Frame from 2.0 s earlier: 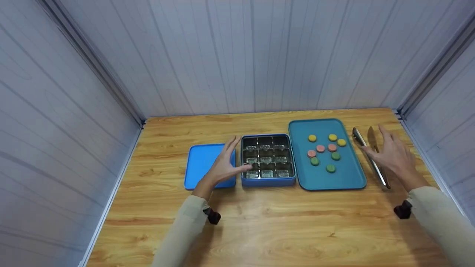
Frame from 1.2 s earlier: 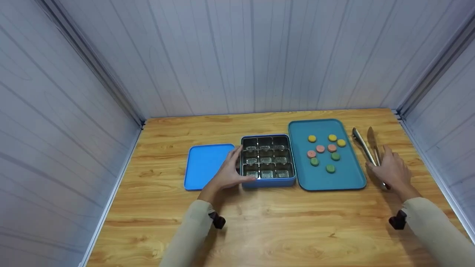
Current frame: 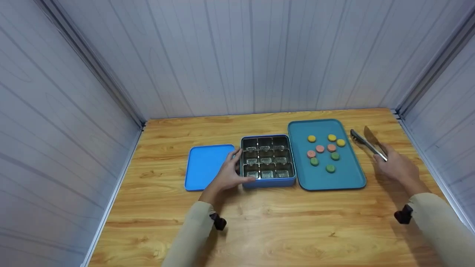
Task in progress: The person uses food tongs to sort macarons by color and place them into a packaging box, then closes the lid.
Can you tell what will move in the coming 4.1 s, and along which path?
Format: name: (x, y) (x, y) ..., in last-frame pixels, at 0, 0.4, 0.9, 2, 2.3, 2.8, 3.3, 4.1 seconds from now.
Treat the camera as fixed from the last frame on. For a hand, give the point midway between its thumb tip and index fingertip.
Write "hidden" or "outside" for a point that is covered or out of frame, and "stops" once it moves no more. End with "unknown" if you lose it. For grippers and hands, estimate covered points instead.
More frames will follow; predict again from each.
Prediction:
metal food tongs: (373, 146) (374, 141) (367, 133) (334, 130) (330, 132) (326, 139) (326, 139) (328, 131)
right hand: (377, 147) (380, 144) (372, 137) (341, 133) (336, 137) (331, 141) (331, 142) (334, 135)

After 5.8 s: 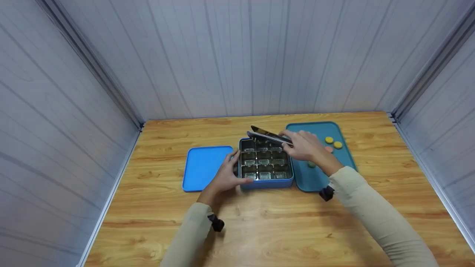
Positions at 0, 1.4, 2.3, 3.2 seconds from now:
metal food tongs: (271, 138) (261, 145) (268, 144) (299, 136)
right hand: (277, 138) (267, 145) (273, 144) (307, 139)

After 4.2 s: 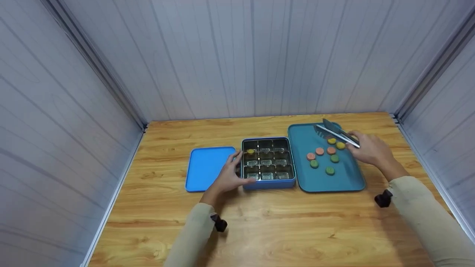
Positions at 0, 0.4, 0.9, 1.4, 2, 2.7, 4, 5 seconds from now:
metal food tongs: (338, 134) (342, 137) (344, 140) (345, 141) (346, 142) (344, 137) (312, 136) (284, 140)
right hand: (344, 138) (349, 141) (350, 144) (351, 146) (352, 147) (349, 142) (318, 140) (290, 141)

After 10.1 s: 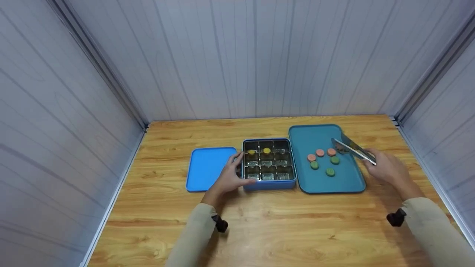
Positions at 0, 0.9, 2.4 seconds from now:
metal food tongs: (355, 150) (356, 152) (343, 144)
right hand: (360, 154) (362, 158) (347, 149)

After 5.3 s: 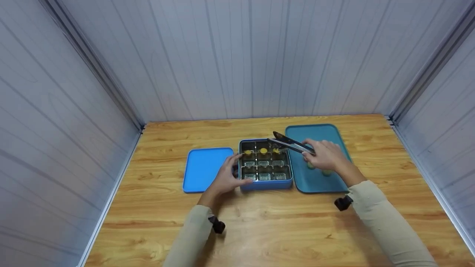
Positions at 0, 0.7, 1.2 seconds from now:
metal food tongs: (292, 145) (308, 139) (322, 144)
right hand: (299, 147) (316, 143) (328, 148)

